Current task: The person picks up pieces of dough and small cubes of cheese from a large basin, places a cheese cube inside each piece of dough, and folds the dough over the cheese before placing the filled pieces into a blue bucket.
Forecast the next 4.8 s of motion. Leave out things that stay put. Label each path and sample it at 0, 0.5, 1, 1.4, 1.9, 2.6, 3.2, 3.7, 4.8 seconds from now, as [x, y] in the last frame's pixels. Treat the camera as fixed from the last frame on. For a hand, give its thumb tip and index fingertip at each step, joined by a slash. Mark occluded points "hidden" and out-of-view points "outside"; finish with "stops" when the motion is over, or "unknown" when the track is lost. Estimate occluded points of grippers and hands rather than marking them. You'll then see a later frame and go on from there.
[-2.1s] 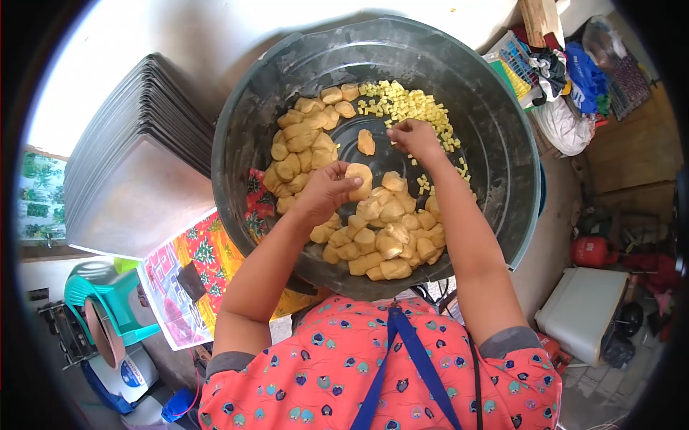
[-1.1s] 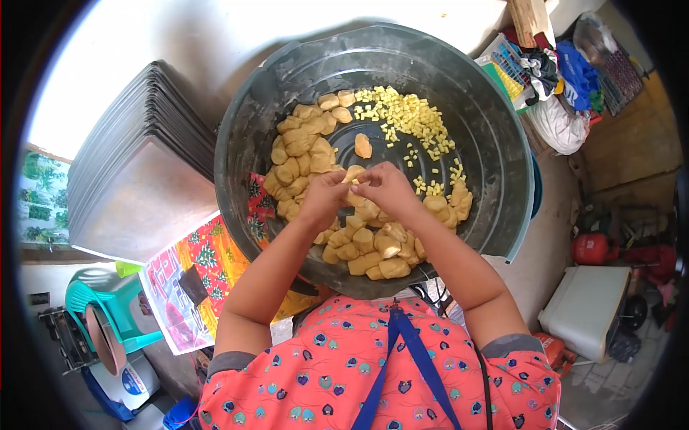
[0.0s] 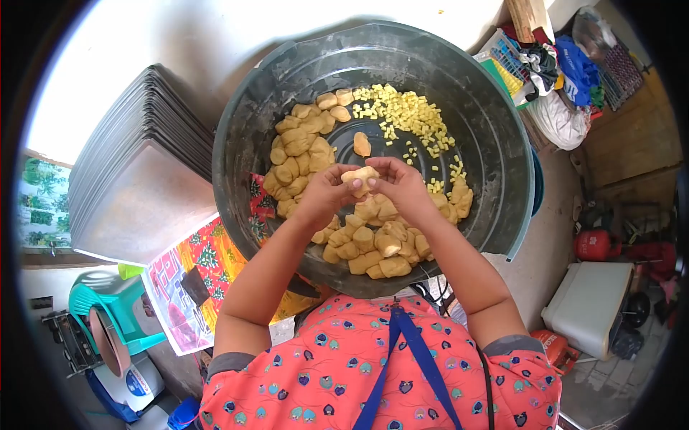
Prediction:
tan dough piece: [361, 180] [375, 178] [545, 141] hidden hidden hidden hidden hidden hidden
tan dough piece: hidden hidden hidden hidden [347, 178] [350, 179] [362, 181] [357, 188] [553, 139]
left hand: [360, 181]/[362, 170] [367, 184]/[366, 162] [366, 221]/[365, 196] [359, 231]/[346, 223] [345, 174]/[353, 164] [349, 180]/[356, 167] [352, 185]/[366, 169] [352, 185]/[361, 165] [373, 207]/[367, 179]
right hand: [370, 178]/[368, 162] [381, 176]/[376, 167] [552, 140]/[556, 132] [431, 131]/[427, 128] [393, 147]/[392, 141] [359, 179]/[362, 173] [372, 182]/[374, 161] [368, 196]/[365, 174] [557, 144]/[563, 138]

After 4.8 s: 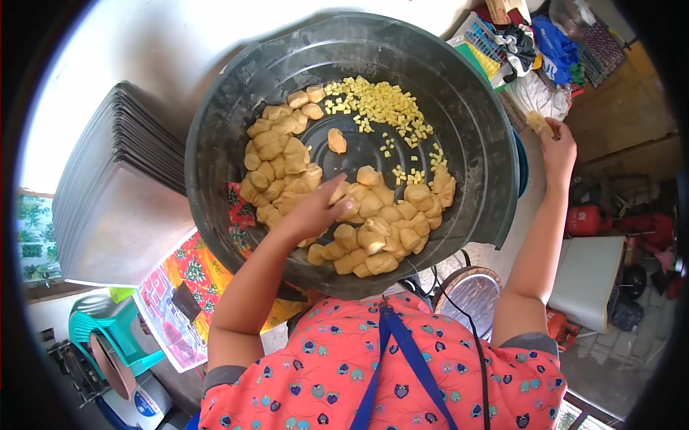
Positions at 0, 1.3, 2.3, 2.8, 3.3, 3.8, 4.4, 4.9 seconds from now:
tan dough piece: [342, 198] [332, 197] [343, 178] [341, 181] [344, 175] [355, 183] [353, 181] [365, 189]
yellow cheese cube: hidden [371, 132] [349, 150] [349, 147] [364, 152] [355, 184] hidden hidden
left hand: [352, 206]/[344, 177] [343, 204]/[333, 198] [343, 188]/[347, 170] [341, 181]/[346, 171] [336, 181]/[345, 170] [351, 186]/[354, 180] [351, 196]/[356, 167] [357, 199]/[362, 178]
right hand: [540, 125]/[546, 119] [373, 136]/[379, 133] [345, 155]/[355, 151] [345, 151]/[351, 149] [363, 158]/[368, 154] [353, 196]/[359, 182] [363, 196]/[361, 171] [363, 196]/[365, 171]

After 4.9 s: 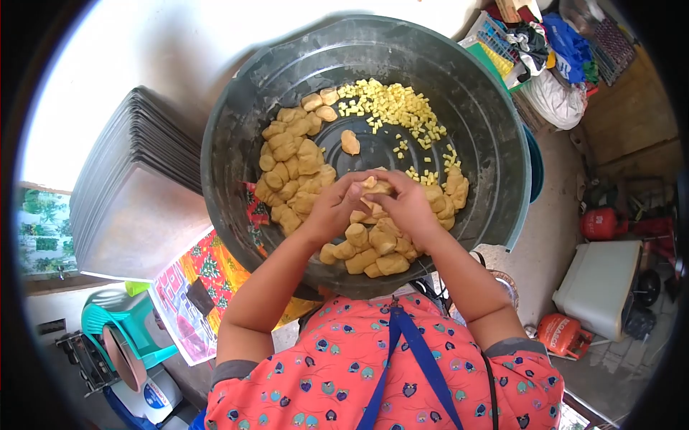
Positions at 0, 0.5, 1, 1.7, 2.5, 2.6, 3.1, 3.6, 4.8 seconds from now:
tan dough piece: hidden hidden hidden hidden [363, 213] [364, 212] [339, 179] [339, 177] [343, 185]
left hand: [366, 199]/[372, 178] [361, 185]/[376, 178] [347, 169]/[361, 160] [375, 205]/[375, 171] [364, 222]/[351, 208] [366, 221]/[355, 206] [340, 181]/[344, 172] [340, 176]/[341, 173] [344, 190]/[353, 179]
right hand: [372, 196]/[374, 171] [379, 190]/[379, 181] [378, 185]/[372, 176] [395, 193]/[389, 175] [408, 137]/[404, 125] [415, 135]/[419, 130] [411, 124]/[420, 123] [413, 124]/[419, 116] [349, 191]/[350, 182]

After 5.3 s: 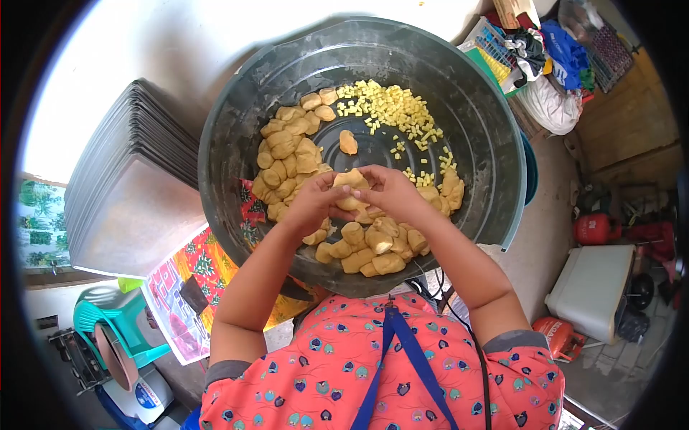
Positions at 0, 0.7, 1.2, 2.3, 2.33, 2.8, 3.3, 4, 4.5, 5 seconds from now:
tan dough piece: [350, 188] [354, 183] [362, 197] hidden hidden hidden hidden hidden hidden hidden
tan dough piece: [352, 233] [352, 233] [352, 233] hidden hidden [348, 192] [345, 182] [320, 178] [327, 176] [334, 179]
small tan dough piece: hidden hidden hidden hidden hidden hidden [369, 168] [362, 147] stops
yellow cheese cube: hidden hidden hidden hidden hidden hidden hidden [391, 138] [367, 143] [341, 174]
left hand: [346, 188]/[353, 181] [343, 178]/[348, 166] [347, 177]/[359, 166] [352, 245]/[356, 226] [351, 247]/[355, 228] [355, 199]/[354, 194] [347, 182]/[351, 175] [325, 176]/[327, 169] [329, 174]/[329, 172] [334, 179]/[343, 171]
right hand: [355, 198]/[355, 169] [357, 194]/[353, 177] [361, 194]/[362, 187] [537, 122]/[541, 113] [531, 115]/[534, 106] [422, 146]/[437, 140] [396, 137]/[404, 137] [392, 141]/[393, 135] [367, 145]/[369, 139] [344, 181]/[345, 170]

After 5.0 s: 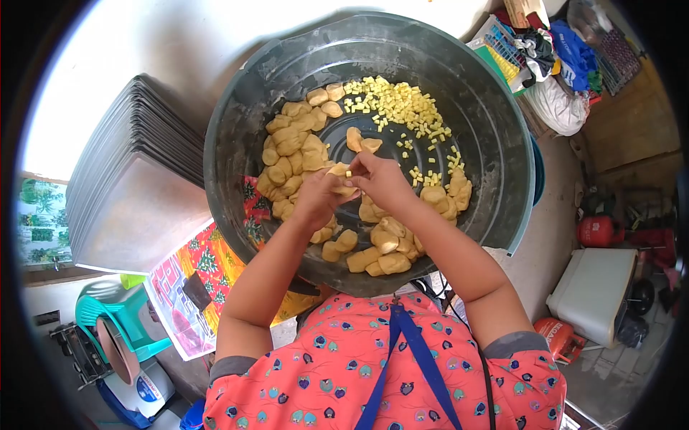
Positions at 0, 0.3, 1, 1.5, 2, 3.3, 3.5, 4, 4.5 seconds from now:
tan dough piece: [341, 178] [344, 181] [362, 177] [366, 172] [361, 177] [522, 117] [552, 140] hidden hidden
left hand: [342, 179]/[350, 170] [348, 172]/[358, 168] [351, 178]/[355, 154] [357, 182]/[357, 154] [357, 186]/[358, 165] [355, 193]/[350, 183] [369, 225]/[372, 198] [373, 221]/[373, 194] [375, 216]/[361, 209]
right hand: [351, 181]/[353, 170] [359, 183]/[360, 167] [362, 172]/[358, 162] [367, 167]/[364, 156] [364, 187]/[359, 172] [536, 124]/[534, 111] [562, 141]/[559, 133] [514, 137]/[514, 130] [408, 279]/[399, 258]

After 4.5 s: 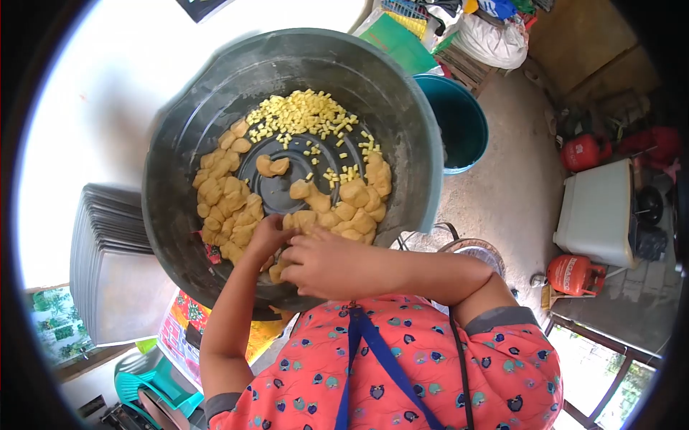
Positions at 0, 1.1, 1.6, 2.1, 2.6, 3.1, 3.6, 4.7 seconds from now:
tan dough piece: hidden [279, 216] [264, 266] [246, 271] [193, 223] [220, 202] [223, 205] [278, 205]
tan dough lump: hidden [308, 206] [296, 261] [283, 252] [297, 224] hidden hidden hidden
left hand: [298, 232]/[286, 229] [273, 218]/[271, 205] [269, 272]/[263, 249] [245, 274]/[241, 257] [184, 220]/[188, 205] [225, 203]/[224, 193] [229, 205]/[229, 195] [267, 206]/[277, 199]
right hand: [304, 293]/[289, 276] [346, 237]/[329, 201] [295, 280]/[287, 238] [292, 264]/[289, 239] [303, 225]/[299, 202] [281, 139]/[275, 133] [281, 144]/[281, 140] [286, 202]/[289, 184]

